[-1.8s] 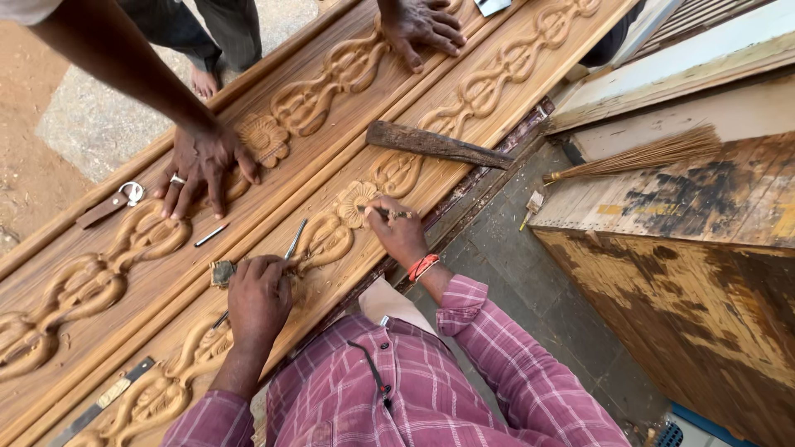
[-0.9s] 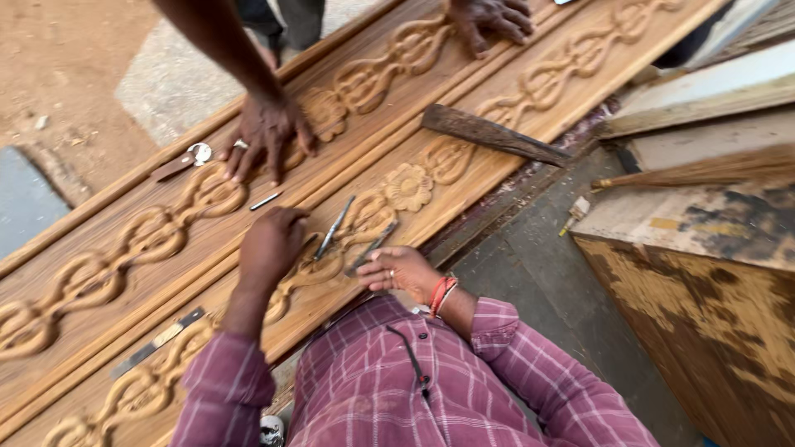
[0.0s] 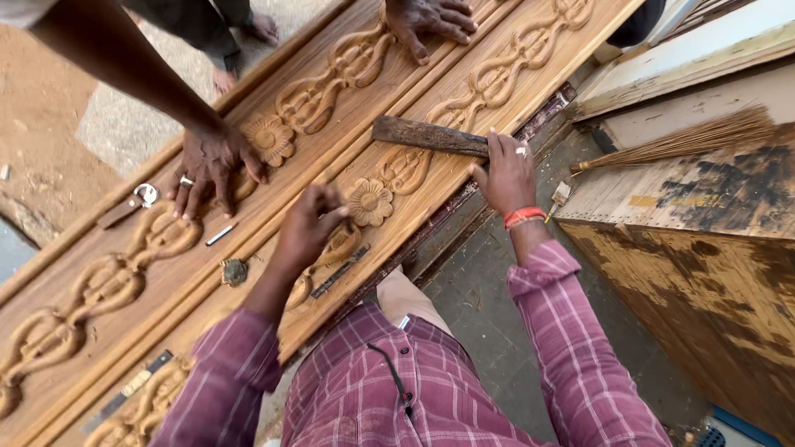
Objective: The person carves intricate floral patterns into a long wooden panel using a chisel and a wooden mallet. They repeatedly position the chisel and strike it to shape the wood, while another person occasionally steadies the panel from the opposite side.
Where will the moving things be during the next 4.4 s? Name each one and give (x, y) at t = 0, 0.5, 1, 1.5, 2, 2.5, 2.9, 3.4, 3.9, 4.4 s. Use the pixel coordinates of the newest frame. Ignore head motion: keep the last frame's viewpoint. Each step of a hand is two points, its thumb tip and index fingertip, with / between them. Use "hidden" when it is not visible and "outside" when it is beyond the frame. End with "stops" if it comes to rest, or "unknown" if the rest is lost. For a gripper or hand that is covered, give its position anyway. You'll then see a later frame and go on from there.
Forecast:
dark wooden mallet: (441, 139) (442, 151) (397, 157) (389, 185) (397, 177) (381, 184) (370, 185) (353, 190) (341, 197) (341, 201)
slim steel chisel: (329, 213) (358, 181) (360, 192) (364, 199) (355, 197) hidden hidden hidden hidden hidden
left hand: (346, 207)/(335, 203) (363, 200)/(363, 187) (363, 207)/(359, 201) (365, 214)/(370, 196) (362, 210)/(354, 202) (354, 214)/(347, 196) (351, 217)/(339, 191) (353, 213)/(339, 195) (347, 213)/(335, 201) (346, 215)/(330, 205)
right hand: (471, 165)/(493, 127) (455, 209)/(454, 193) (438, 242)/(454, 191) (430, 250)/(434, 206) (435, 250)/(448, 202) (426, 254)/(432, 209) (423, 253)/(426, 205) (412, 240)/(400, 196) (402, 238)/(387, 196) (399, 238)/(378, 197)

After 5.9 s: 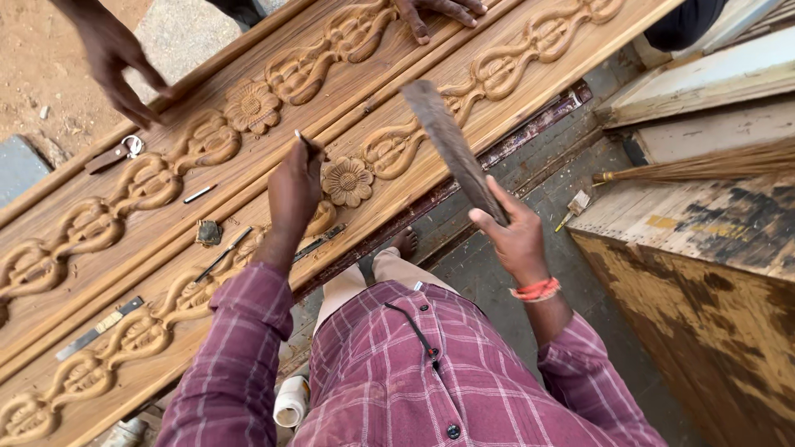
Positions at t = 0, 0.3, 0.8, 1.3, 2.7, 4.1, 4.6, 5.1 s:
dark wooden mallet: (455, 151) (484, 165) (431, 149) (410, 157) (466, 164) (295, 252) (298, 212) (301, 203)
slim steel chisel: (306, 144) (361, 155) (373, 155) (380, 159) (316, 146) hidden (311, 216) (309, 212)
left hand: (321, 152)/(315, 148) (352, 173)/(354, 166) (356, 171)/(358, 164) (364, 169)/(373, 163) (336, 146)/(338, 154) (336, 225)/(334, 228) (322, 219)/(314, 224) (319, 218)/(310, 217)
right hand: (470, 212)/(491, 176) (488, 231)/(510, 200) (440, 232)/(469, 194) (425, 229)/(451, 191) (465, 233)/(490, 202) (380, 233)/(344, 212) (387, 221)/(357, 186) (386, 215)/(362, 178)

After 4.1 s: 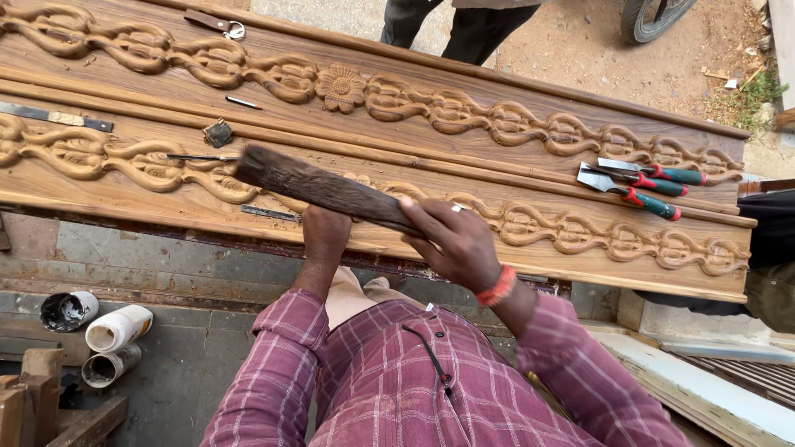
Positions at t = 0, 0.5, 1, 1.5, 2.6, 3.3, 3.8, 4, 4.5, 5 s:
dark wooden mallet: (333, 192) (368, 168) (374, 164) (376, 169) (401, 173) (393, 171) (387, 185) (400, 177) stops
slim steel chisel: hidden (337, 181) (342, 177) (333, 167) (355, 182) (353, 181) (354, 177) (355, 175) hidden hidden
left hand: (344, 206)/(339, 207) (343, 191)/(334, 189) (343, 188)/(338, 181) (348, 178)/(341, 173) (350, 194)/(346, 189) (354, 193)/(352, 183) (352, 190)/(348, 192) (358, 187)/(357, 180) (352, 188)/(353, 171) (358, 185)/(359, 175)
right hand: (403, 240)/(402, 200) (419, 237)/(429, 193) (421, 232)/(435, 191) (421, 233)/(430, 195) (439, 241)/(452, 203) (435, 239)/(449, 203) (426, 249)/(437, 214) (441, 246)/(456, 211) (436, 247)/(450, 213) (441, 251)/(458, 218)

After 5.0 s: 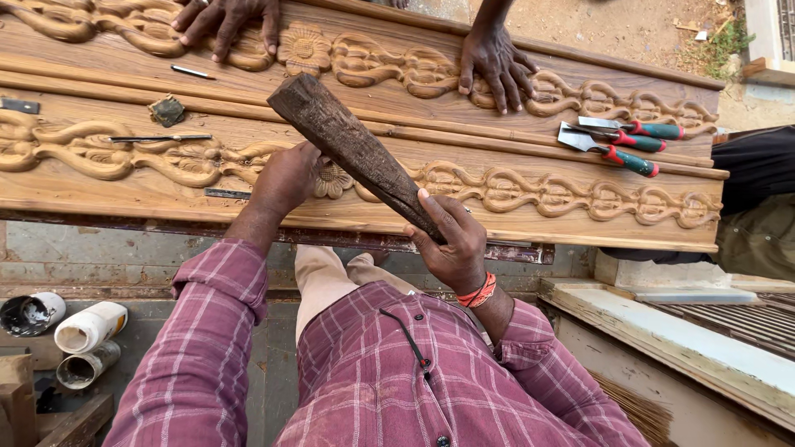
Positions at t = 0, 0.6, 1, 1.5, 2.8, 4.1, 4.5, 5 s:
dark wooden mallet: (356, 153) (364, 150) (357, 160) (349, 152) (335, 152) (324, 164) (327, 152) (353, 139)
slim steel chisel: hidden (318, 141) hidden hidden hidden hidden hidden (325, 164)
left hand: (319, 161)/(319, 149) (323, 159)/(326, 151) (327, 162)/(340, 145) (327, 162)/(319, 158) (322, 171)/(317, 163) (322, 169)/(325, 171) (326, 178)/(325, 180) (327, 176)/(320, 175)
right hand: (406, 227)/(421, 192) (409, 222)/(422, 185) (402, 223)/(412, 189) (399, 217)/(408, 180) (403, 211)/(405, 177) (403, 221)/(406, 191) (411, 219)/(419, 189) (417, 215)/(427, 178)

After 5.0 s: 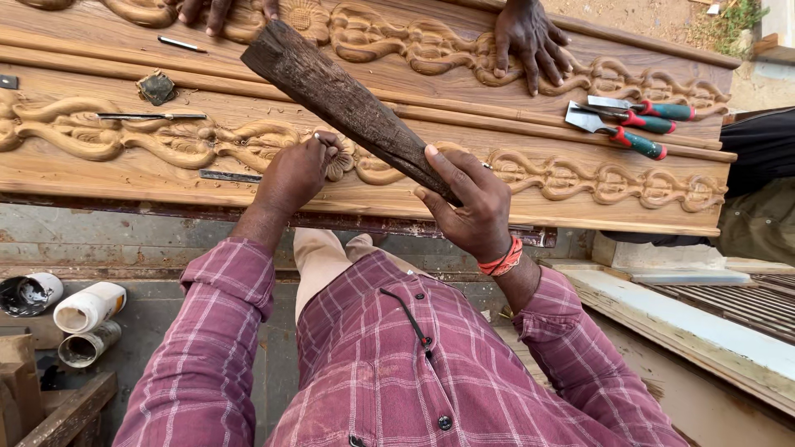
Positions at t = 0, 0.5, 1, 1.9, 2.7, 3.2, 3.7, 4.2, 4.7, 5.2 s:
dark wooden mallet: (350, 109) (332, 132) (338, 154) (324, 129) (326, 117) (321, 126) (328, 117) (345, 127) (351, 130) (358, 129)
right hand: (417, 192)/(429, 151) (408, 198)/(411, 161) (405, 203)/(400, 171) (410, 200)/(414, 161) (412, 192)/(416, 152) (406, 195)/(406, 155) (405, 193)/(409, 152) (404, 189)/(408, 149) (407, 195)/(412, 154) (412, 200)/(420, 161)

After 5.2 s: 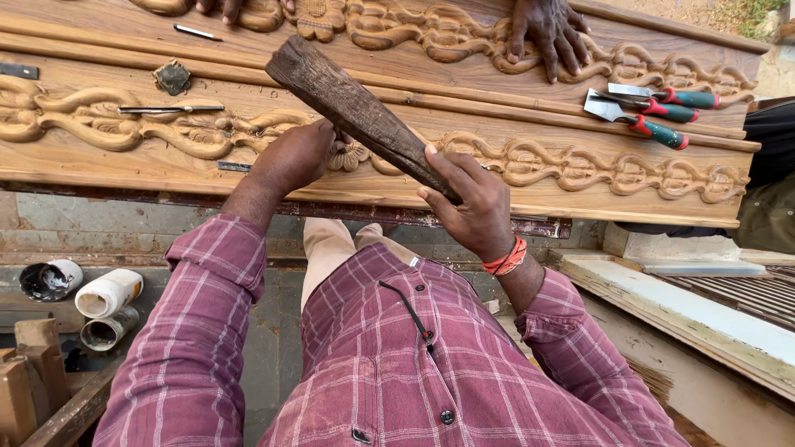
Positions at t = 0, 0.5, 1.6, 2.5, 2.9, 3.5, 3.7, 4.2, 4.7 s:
dark wooden mallet: (361, 117) (446, 132) (509, 143) (475, 131) (384, 118) (401, 121) (409, 118) (406, 104) (420, 110)
slim steel chisel: (340, 137) (190, 82) (232, 89) (200, 111) stops
narrow dark gouge with shiny tip: (171, 108) (171, 108) (246, 103) (364, 114) (371, 147) (370, 150) (377, 147) (385, 141) (392, 142)
left hand: (332, 144)/(327, 140) (204, 109)/(195, 87) (237, 121)/(222, 112) (359, 126)/(349, 120) (360, 147)/(348, 143) (363, 150)/(355, 145) (368, 150)/(359, 139) (370, 145)/(364, 130) (375, 145)/(371, 129)
right hand: (417, 190)/(425, 149) (459, 189)/(481, 160) (500, 174)/(534, 151) (459, 178)/(490, 149) (392, 163)/(412, 95) (389, 142)/(367, 88) (392, 145)/(373, 84) (390, 145)/(394, 77) (404, 142)/(409, 77)

